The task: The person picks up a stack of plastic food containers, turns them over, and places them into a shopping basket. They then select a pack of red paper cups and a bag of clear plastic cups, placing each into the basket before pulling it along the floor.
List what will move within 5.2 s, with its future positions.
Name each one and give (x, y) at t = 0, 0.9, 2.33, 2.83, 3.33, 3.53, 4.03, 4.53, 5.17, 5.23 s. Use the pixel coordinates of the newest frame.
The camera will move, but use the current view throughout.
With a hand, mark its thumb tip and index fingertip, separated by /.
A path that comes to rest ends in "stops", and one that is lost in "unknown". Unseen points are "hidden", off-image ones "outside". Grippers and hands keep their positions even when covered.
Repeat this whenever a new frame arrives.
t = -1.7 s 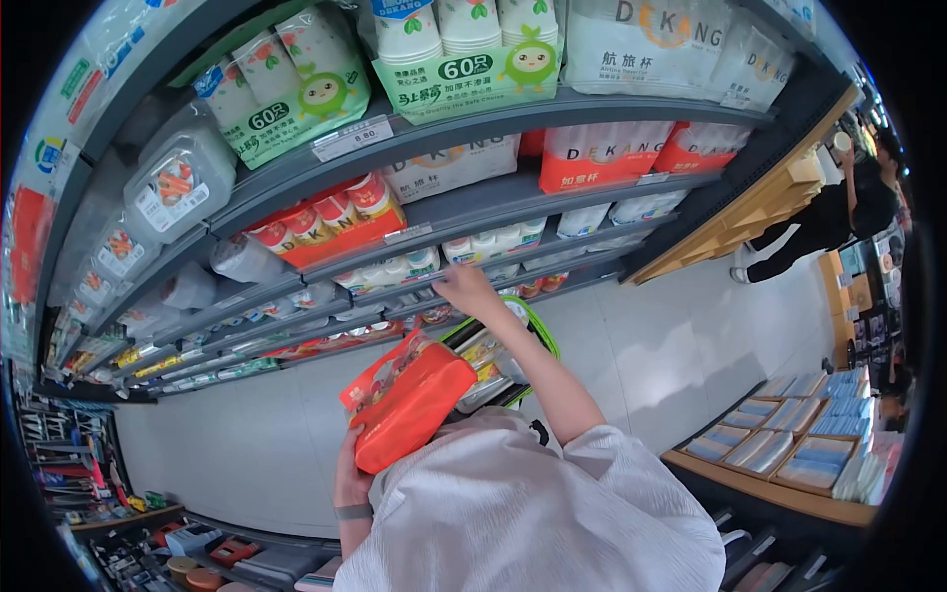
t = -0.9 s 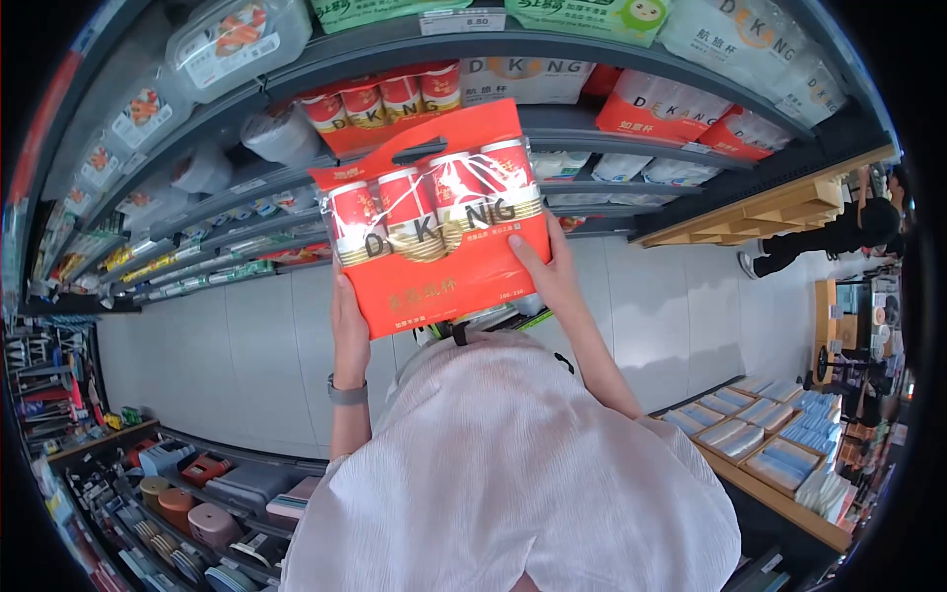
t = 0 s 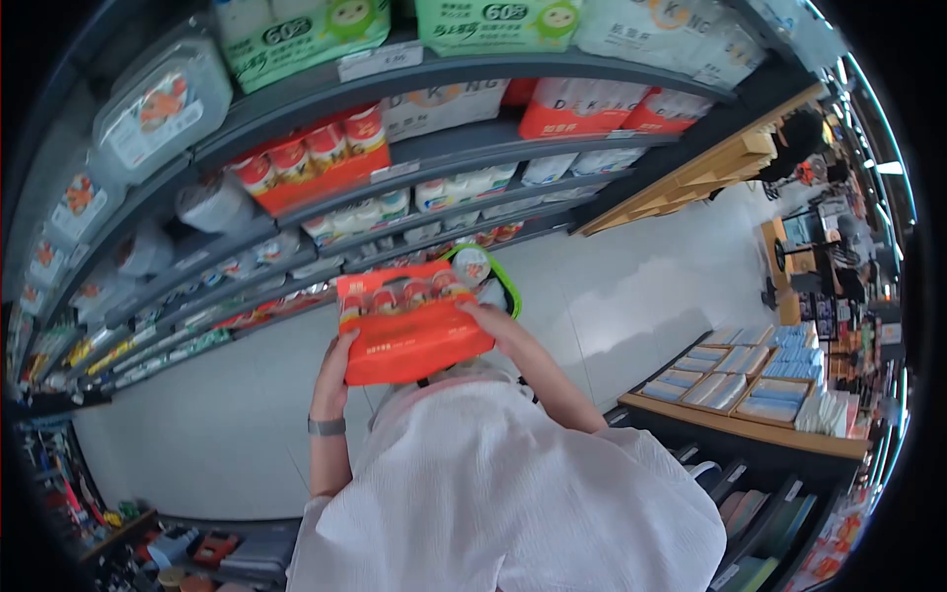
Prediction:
red pack of paper cups: (411, 321) (440, 365) (430, 332) (433, 319) stops
left hand: (353, 331)/(362, 328) (417, 348)/(418, 356) (408, 317)/(398, 314) (399, 398)/(397, 401) (397, 411)/(397, 415) (403, 405)/(402, 409) (393, 429)/(387, 429) (400, 445)/(394, 442) (406, 400)/(409, 402) (411, 395)/(414, 396)
right hand: (458, 303)/(455, 311) (480, 332)/(483, 341) (457, 355)/(460, 361) (499, 350)/(499, 358) (539, 358)/(538, 367) (524, 348)/(522, 357) (525, 364)/(526, 374) (524, 384)/(528, 390) (559, 383)/(556, 391) (562, 374)/(559, 381)

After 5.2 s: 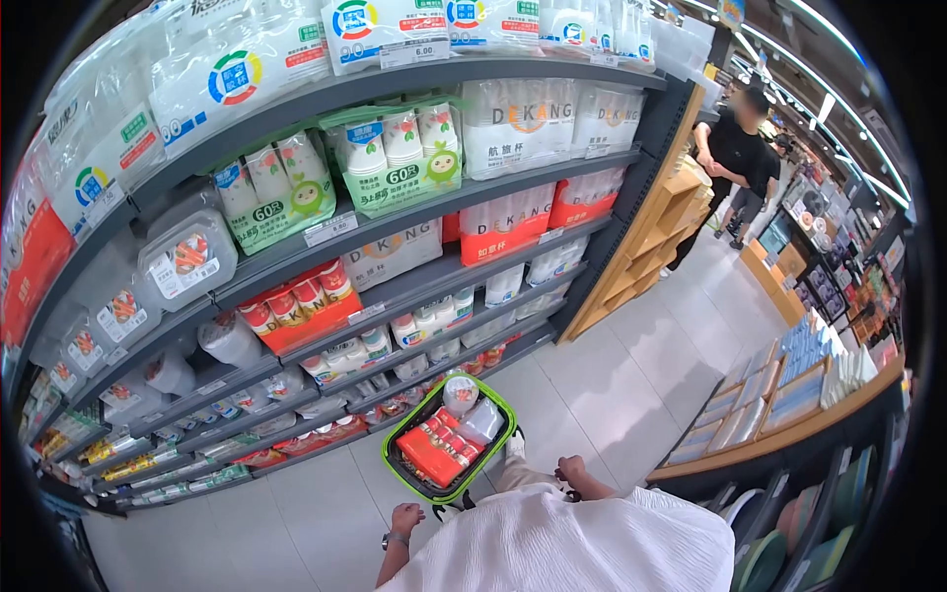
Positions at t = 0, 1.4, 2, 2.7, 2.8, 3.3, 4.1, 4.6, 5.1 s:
white bag of clear plastic cups: (519, 126) (500, 131) (499, 128) (500, 128) (500, 127) (498, 134) (501, 138) (506, 135) (511, 129)
left hand: (416, 504)/(420, 506) (517, 152)/(481, 129) (510, 144)/(479, 125) (510, 130)/(478, 126) (518, 130)/(482, 124) (517, 142)/(485, 141) (508, 157)/(490, 150) (519, 145)/(485, 126) (526, 106)/(485, 97)
right hand: (558, 462)/(557, 469) (560, 138)/(577, 124) (556, 138)/(576, 121) (560, 134)/(581, 118) (560, 135)/(583, 118) (558, 141)/(586, 122) (557, 142)/(586, 125) (560, 142)/(590, 126) (580, 102)/(590, 97)

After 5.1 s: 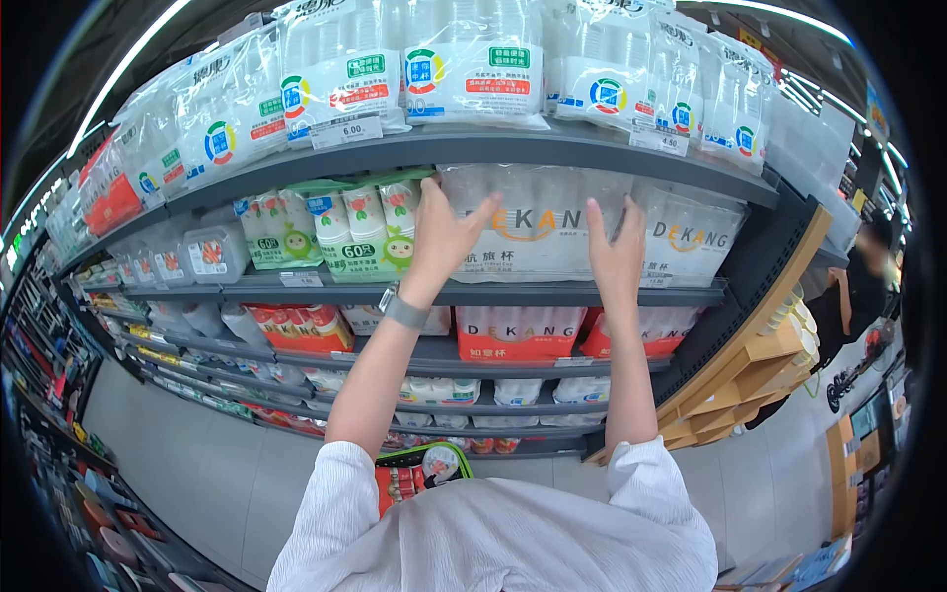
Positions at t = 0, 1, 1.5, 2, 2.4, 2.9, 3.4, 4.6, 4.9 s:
white bag of clear plastic cups: (536, 223) (530, 226) (540, 226) (541, 250) (546, 253) (421, 356) (314, 500) (259, 496) (249, 505)
left hand: (495, 202)/(448, 184) (455, 182)/(434, 184) (458, 223)/(422, 195) (488, 276)/(474, 253) (485, 270)/(466, 230) (344, 377)/(330, 361) (273, 541)/(280, 536) (253, 552)/(243, 528) (234, 551)/(229, 533)
right hand: (592, 206)/(629, 200) (605, 181)/(637, 177) (640, 196)/(672, 192) (619, 252)/(655, 220) (602, 273)/(615, 260) (494, 369)/(519, 315) (353, 474)/(351, 462) (302, 484)/(314, 468) (293, 503)/(301, 481)

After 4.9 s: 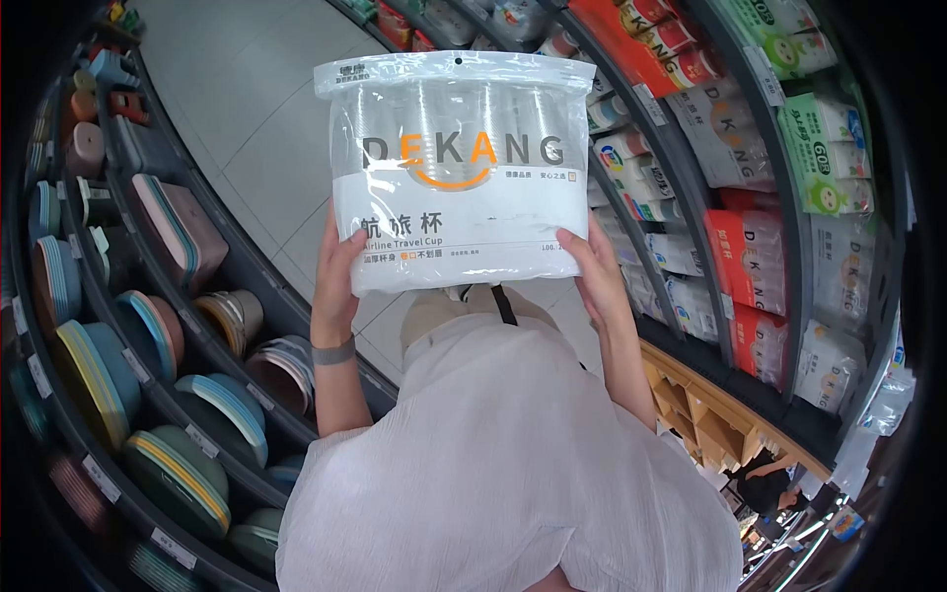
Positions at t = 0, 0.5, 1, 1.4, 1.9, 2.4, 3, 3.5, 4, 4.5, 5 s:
white bag of clear plastic cups: (459, 172) (469, 172) (517, 180) (548, 187) (550, 198) (552, 200) (551, 172) (503, 279) (523, 256) (494, 249) (486, 209)
left hand: (370, 238)/(355, 186) (343, 211)/(359, 183) (383, 241)/(383, 201) (411, 258)/(408, 217) (434, 274)/(418, 226) (485, 296)/(430, 234) (459, 167)/(465, 160) (458, 245)/(455, 256) (485, 203)/(466, 217) (464, 185)/(439, 193) (498, 160)/(486, 153)
right hand: (558, 233)/(562, 198) (569, 240)/(574, 203) (614, 249)/(616, 203) (632, 261)/(633, 207) (648, 234)/(623, 203) (632, 261)/(635, 211) (631, 199)/(604, 188) (556, 293)/(538, 294) (552, 273)/(534, 276) (520, 267)/(501, 270) (471, 242)/(456, 239)

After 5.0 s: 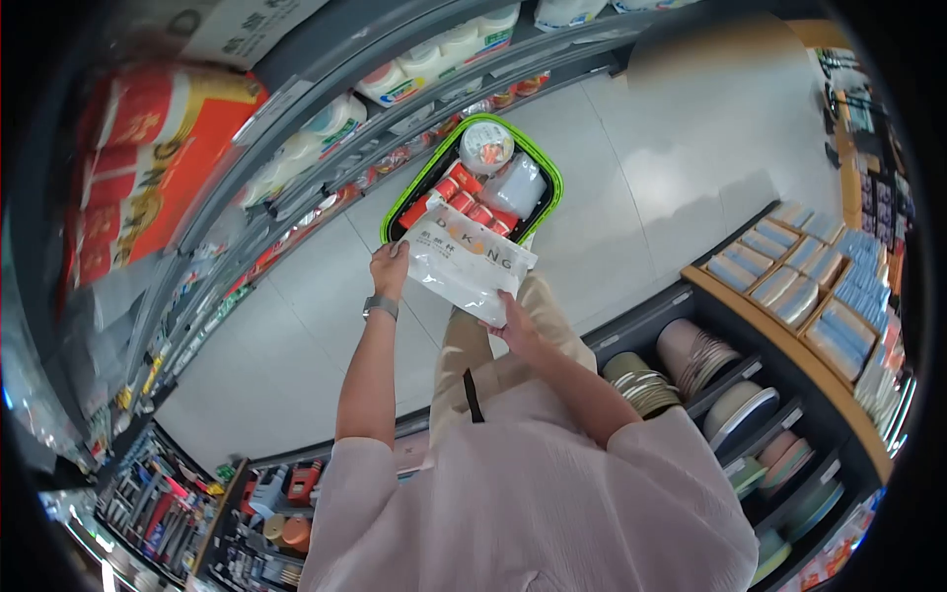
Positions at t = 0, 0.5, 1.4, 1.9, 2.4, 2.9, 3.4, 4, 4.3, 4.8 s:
white bag of clear plastic cups: (465, 262) (459, 236) (470, 226) (470, 226) (470, 226) (470, 226) (478, 250) (473, 262) (471, 289) (479, 336)
green and black shopping basket: (472, 195) (472, 195) (472, 195) (472, 195) (497, 189) (488, 199) (490, 240) (469, 265) (459, 298) (464, 379)
left hand: (404, 243)/(394, 247) (411, 224)/(399, 214) (453, 162)/(446, 141) (449, 156)/(443, 132) (448, 162)/(433, 160) (409, 289)/(399, 299) (411, 412)/(411, 409) (452, 451)/(449, 451) (496, 467)/(491, 465) (569, 461)/(567, 461)
right hand: (500, 294)/(492, 298) (466, 275)/(476, 272) (559, 207)/(563, 215) (560, 190)/(569, 194) (557, 234)/(559, 238) (486, 352)/(493, 349) (497, 422)/(506, 409) (523, 437)/(530, 425) (546, 440)/(548, 430) (583, 410)/(580, 401)

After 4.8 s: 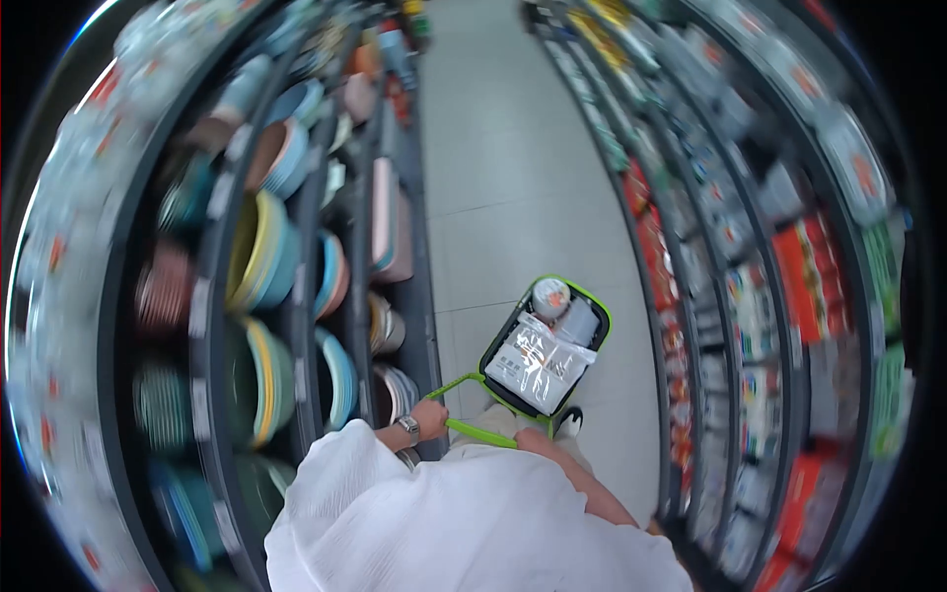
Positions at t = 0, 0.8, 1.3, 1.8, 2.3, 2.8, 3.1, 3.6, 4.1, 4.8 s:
white bag of clear plastic cups: (539, 364) (555, 362) (562, 405) (542, 438) (540, 445) (537, 443) (534, 439) (527, 427) (490, 410) (474, 385)
green and black shopping basket: (545, 348) (543, 387) (542, 452) (524, 488) (534, 494) (547, 484) (548, 476) (529, 464) (484, 449) (463, 400)
left hand: (442, 424)/(436, 421) (536, 505)/(529, 503) (548, 540)/(543, 539) (555, 574)/(549, 573) (584, 575)/(582, 574) (586, 577)/(581, 577) (583, 569)/(578, 570) (561, 562)/(556, 561) (475, 555)/(470, 552) (422, 513)/(422, 513)
right hand: (513, 452)/(517, 450) (606, 474)/(608, 472) (616, 517)/(618, 513) (613, 547)/(618, 539) (642, 542)/(642, 537) (638, 535)/(639, 529) (637, 533)/(639, 528) (620, 531)/(623, 526) (539, 539)/(544, 533) (493, 517)/(497, 512)

